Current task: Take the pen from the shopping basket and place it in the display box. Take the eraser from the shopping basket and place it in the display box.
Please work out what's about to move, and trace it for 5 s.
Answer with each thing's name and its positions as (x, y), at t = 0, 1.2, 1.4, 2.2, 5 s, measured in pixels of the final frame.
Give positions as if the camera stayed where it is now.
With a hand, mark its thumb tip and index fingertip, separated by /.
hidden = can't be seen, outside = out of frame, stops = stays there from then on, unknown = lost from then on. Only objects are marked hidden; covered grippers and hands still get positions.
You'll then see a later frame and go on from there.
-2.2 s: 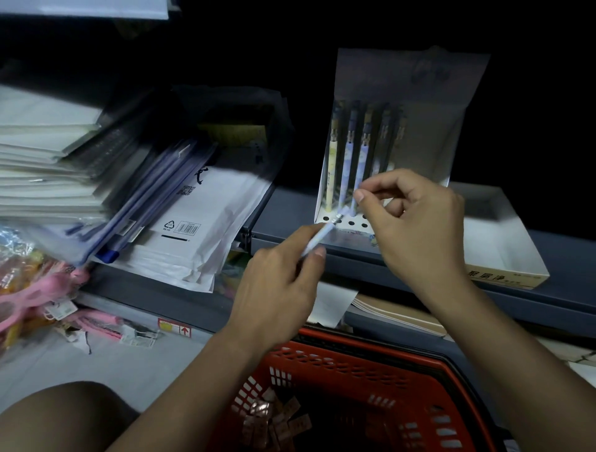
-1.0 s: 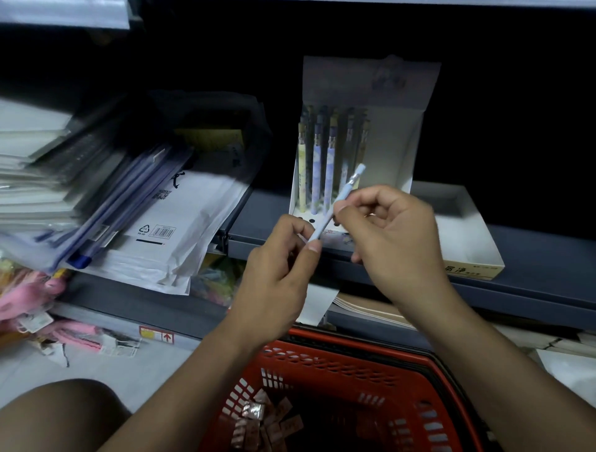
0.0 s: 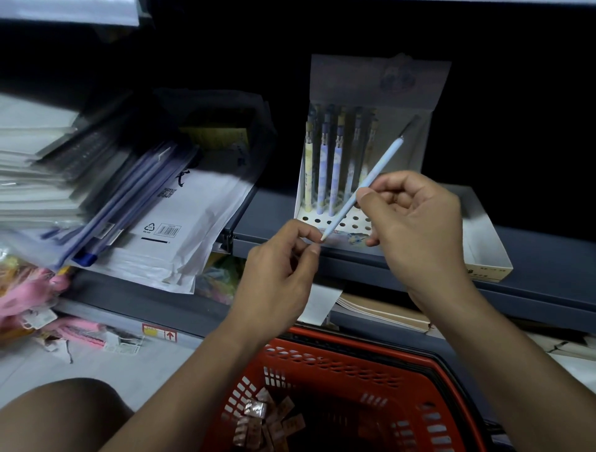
light blue pen: (366, 183) (351, 169) (351, 170) (348, 174) (348, 174)
left hand: (314, 244)/(321, 244) (305, 252)/(319, 220) (304, 253)/(318, 220) (313, 243)/(323, 227) unknown
right hand: (361, 191)/(365, 194) (350, 190)/(349, 188) (350, 189)/(351, 189) (376, 239)/(373, 236) unknown

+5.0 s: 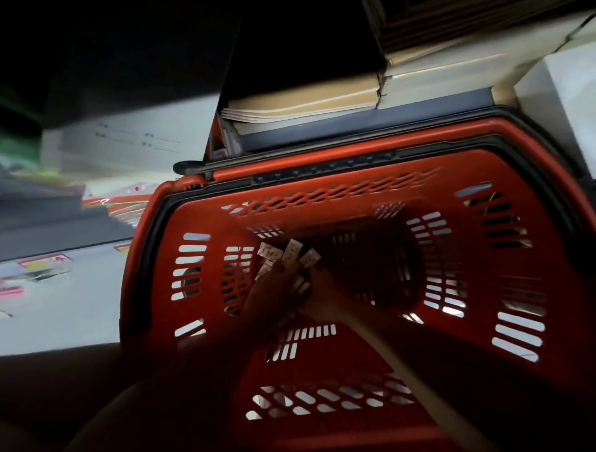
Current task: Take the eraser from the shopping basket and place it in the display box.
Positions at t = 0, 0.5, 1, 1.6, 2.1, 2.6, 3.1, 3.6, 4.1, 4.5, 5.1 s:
handful of sleeved erasers: (291, 270) (291, 278) (289, 256) (294, 251) (242, 267) (178, 273) (105, 136) outside outside outside outside

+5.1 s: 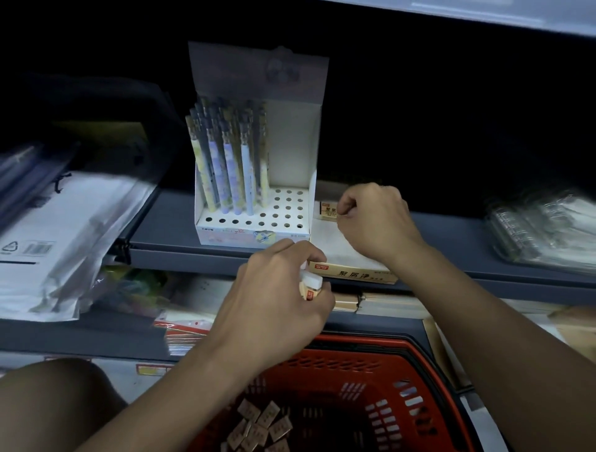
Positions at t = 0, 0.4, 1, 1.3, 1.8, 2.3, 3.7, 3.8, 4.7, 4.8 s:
handful of sleeved erasers: (310, 285) (308, 284) (304, 276) (293, 271) (302, 290) (299, 295) (290, 267) (291, 266) stops
white eraser in tan sleeve: hidden hidden hidden hidden (340, 300) (342, 269) (370, 218) (370, 211) (360, 203) (360, 203)
left hand: (327, 281)/(327, 260) (327, 282)/(327, 263) (324, 276)/(326, 256) (326, 249)/(299, 281) (338, 239)/(313, 276) (338, 253)/(333, 274) (316, 262)/(324, 254) (314, 259)/(324, 254) (309, 260)/(323, 260) (309, 260)/(323, 261)
right hand: (349, 213)/(338, 212) (346, 200)/(337, 198) (345, 207)/(336, 192) (343, 221)/(334, 213) (321, 297)/(320, 295) (361, 272)/(345, 265) (373, 229)/(374, 214) (372, 221)/(373, 206) (379, 206)/(363, 211) (375, 202)/(361, 204)

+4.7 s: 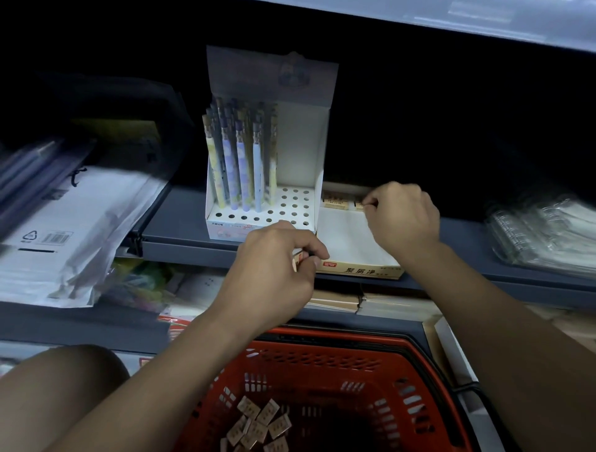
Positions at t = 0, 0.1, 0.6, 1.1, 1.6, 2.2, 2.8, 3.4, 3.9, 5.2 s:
handful of sleeved erasers: (300, 260) (301, 260) (298, 257) (305, 292) (301, 304) (315, 313) (312, 305) (319, 306) (298, 259) (300, 263)
white eraser in tan sleeve: hidden hidden hidden hidden (311, 287) (366, 286) (352, 259) (361, 264) (362, 226) (335, 210)
left hand: (314, 256)/(329, 256) (315, 256)/(328, 257) (313, 254)/(324, 255) (307, 216)/(300, 280) (307, 221)/(307, 288) (356, 284)/(354, 303) (345, 266)/(341, 287) (351, 261)/(348, 291) (322, 256)/(324, 249) (322, 255)/(327, 258)
right hand: (382, 206)/(367, 211) (379, 203)/(365, 204) (382, 202)/(371, 205) (351, 260)/(342, 262) (323, 293)/(318, 279) (369, 265)/(371, 244) (342, 283)/(363, 257) (355, 275)/(360, 260) (358, 234)/(365, 226) (354, 213)/(342, 218)

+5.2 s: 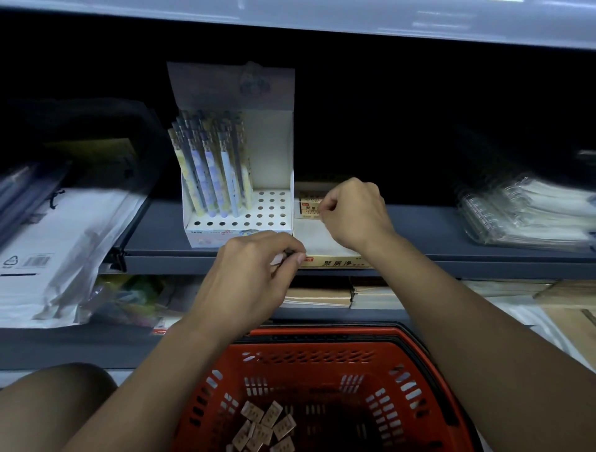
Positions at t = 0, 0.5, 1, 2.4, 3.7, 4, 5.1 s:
handful of sleeved erasers: (278, 262) (276, 280) (270, 304) (279, 266) hidden hidden (269, 276)
white eraser in tan sleeve: hidden (280, 273) (297, 273) (337, 251) (342, 210) stops
left hand: (298, 252)/(304, 254) (278, 248)/(303, 250) (296, 238)/(315, 245) (307, 255)/(310, 248) (297, 250)/(302, 249) (299, 250)/(302, 250) (266, 219)/(283, 223)
right hand: (331, 209)/(320, 215) (338, 228)/(331, 229) (290, 304)/(302, 254) (335, 268)/(336, 237) (356, 215)/(340, 200) (356, 214)/(344, 208) (337, 233)/(331, 235)

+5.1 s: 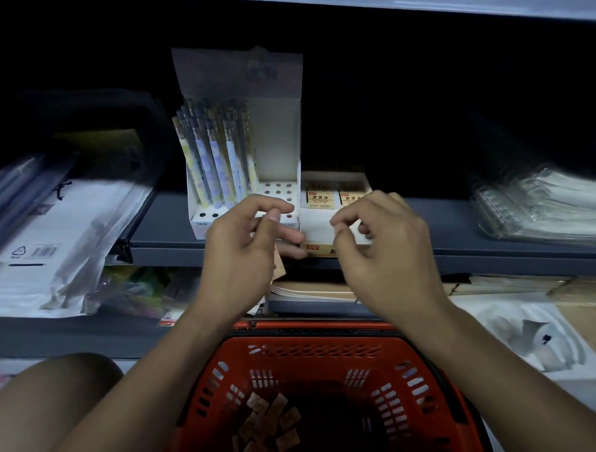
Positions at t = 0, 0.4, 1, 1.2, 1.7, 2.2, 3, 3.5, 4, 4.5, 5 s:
white eraser in tan sleeve: hidden (285, 264) (310, 251) (321, 246) (325, 243) (343, 217) (319, 215) (316, 212) (321, 214) stops
white eraser in tan sleeve: hidden hidden hidden hidden hidden hidden hidden hidden hidden (304, 295) (326, 269)
left hand: (273, 211)/(290, 214) (282, 213)/(300, 216) (285, 213)/(300, 222) (298, 223)/(310, 221) (301, 223)/(311, 221) (307, 242)/(311, 231) (303, 242)/(312, 234) (301, 236)/(310, 236) (293, 225)/(299, 232) (298, 232)/(308, 239) (302, 252)/(311, 252)
right hand: (345, 225)/(339, 228) (296, 272)/(297, 265) (327, 249)/(321, 248) (337, 243)/(331, 242) (318, 260)/(329, 236) (343, 229)/(346, 216) (335, 215)/(331, 216) (330, 206)/(325, 208) (290, 308)/(299, 304) (307, 302)/(308, 297) (353, 273)/(351, 272)

